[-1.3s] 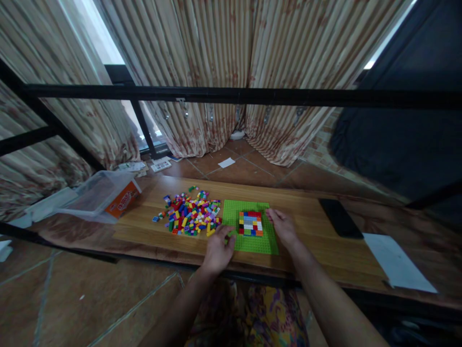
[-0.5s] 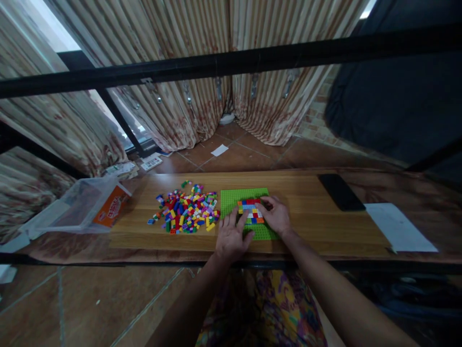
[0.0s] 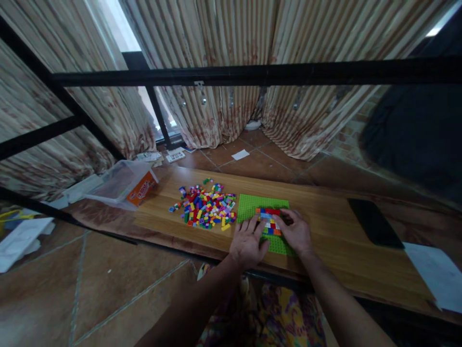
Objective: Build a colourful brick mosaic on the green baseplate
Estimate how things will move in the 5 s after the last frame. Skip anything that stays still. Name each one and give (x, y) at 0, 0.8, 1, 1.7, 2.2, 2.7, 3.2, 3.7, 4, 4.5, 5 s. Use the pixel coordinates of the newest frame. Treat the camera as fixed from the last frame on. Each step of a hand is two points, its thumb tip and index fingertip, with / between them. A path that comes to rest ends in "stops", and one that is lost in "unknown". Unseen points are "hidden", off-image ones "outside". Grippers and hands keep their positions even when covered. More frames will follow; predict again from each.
left hand: (269, 244)/(267, 221) (268, 245)/(265, 221) (265, 247)/(263, 226) (228, 213)/(228, 210) (245, 215)/(247, 213) (278, 219)/(278, 218) (278, 217)/(279, 219) (279, 217)/(278, 221) (279, 218)/(278, 221) (277, 220)/(279, 220) (226, 227)/(228, 223)
right hand: (274, 216)/(278, 212) (277, 215)/(280, 210) (281, 213)/(280, 211) (281, 212)/(280, 211) (282, 212)/(280, 211) (285, 211)/(280, 211) (289, 210)/(281, 212) (282, 213)/(279, 212) stops

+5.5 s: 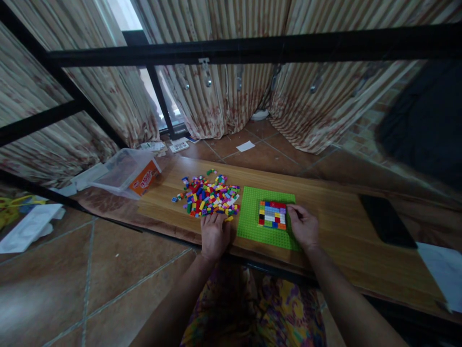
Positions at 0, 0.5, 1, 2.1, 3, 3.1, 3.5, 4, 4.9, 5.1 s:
long yellow brick: (230, 219) (236, 218) (269, 218) (279, 212) hidden hidden hidden (279, 212) stops
long yellow brick: (226, 212) (226, 212) (226, 212) (226, 212) (226, 212) (226, 212) (226, 212) (226, 212) (227, 209) (249, 210)
left hand: (227, 222)/(228, 219) (234, 221)/(237, 216) (264, 219)/(270, 217) (282, 216)/(279, 213) (278, 213)/(279, 216) (278, 214)/(278, 216) (278, 213)/(279, 213) (221, 217)/(222, 214) (225, 213)/(226, 208) (245, 213)/(246, 209)

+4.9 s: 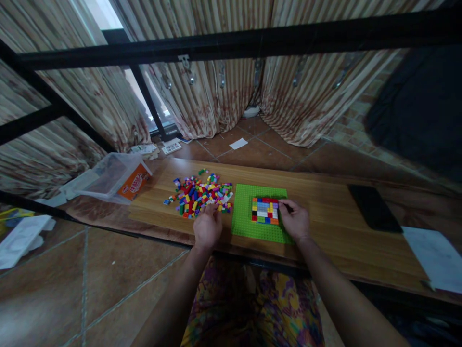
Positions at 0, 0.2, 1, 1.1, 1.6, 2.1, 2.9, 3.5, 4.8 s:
long yellow brick: (220, 208) (241, 207) (268, 206) stops
left hand: (218, 212)/(219, 207) (237, 211)/(239, 207) (266, 205)/(268, 207) (266, 204)/(269, 206) (264, 204)/(267, 204) (257, 213)/(261, 213) (162, 199)/(163, 192) (172, 200)/(176, 195) (169, 198)/(173, 194)
right hand: (280, 203)/(276, 203) (280, 203)/(276, 203) (280, 203)/(276, 203) (280, 203)/(275, 203) (279, 204)/(276, 203) (280, 203)/(276, 203) (261, 206)/(258, 204) (179, 218)/(177, 209) (255, 224)/(251, 215)

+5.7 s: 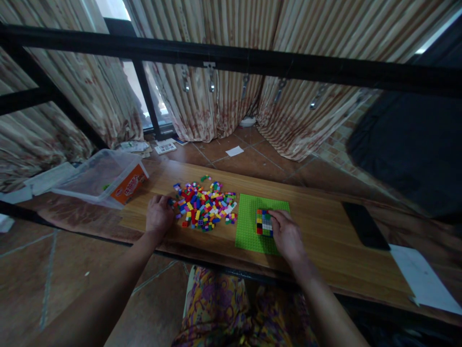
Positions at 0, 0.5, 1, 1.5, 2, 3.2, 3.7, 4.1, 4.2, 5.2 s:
right hand: (273, 217)/(265, 212) (275, 219)/(269, 214) (268, 220)/(265, 213) (266, 219)/(263, 215) (267, 219)/(271, 220) (271, 214)/(284, 208) (274, 214)/(280, 208) unknown

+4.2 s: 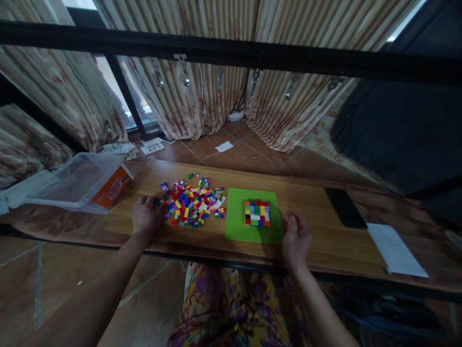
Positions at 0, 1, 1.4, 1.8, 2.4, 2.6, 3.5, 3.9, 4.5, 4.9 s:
small lilac brick: hidden hidden hidden hidden hidden (216, 199) (269, 212) (269, 212) (268, 212) (267, 215)
right hand: (291, 219)/(287, 214) (222, 212)/(220, 205) (219, 200)/(212, 193) (217, 203)/(210, 196) (219, 203)/(214, 197) (216, 203)/(212, 198) (272, 212)/(270, 217) (268, 211)/(268, 214) (268, 210)/(267, 215) (288, 215)/(280, 217)

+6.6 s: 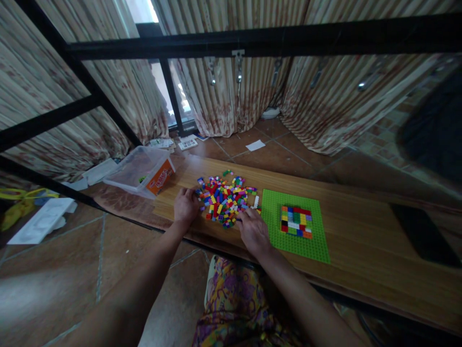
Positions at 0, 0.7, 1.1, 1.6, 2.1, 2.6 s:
small blue brick: (239, 219) (256, 236) (267, 235) (299, 227) (272, 228) (242, 219)
right hand: (239, 221)/(237, 221) (256, 237)/(249, 232) (267, 238)/(263, 231) (304, 230)/(299, 227) (276, 231)/(273, 230) (242, 221)/(239, 219)

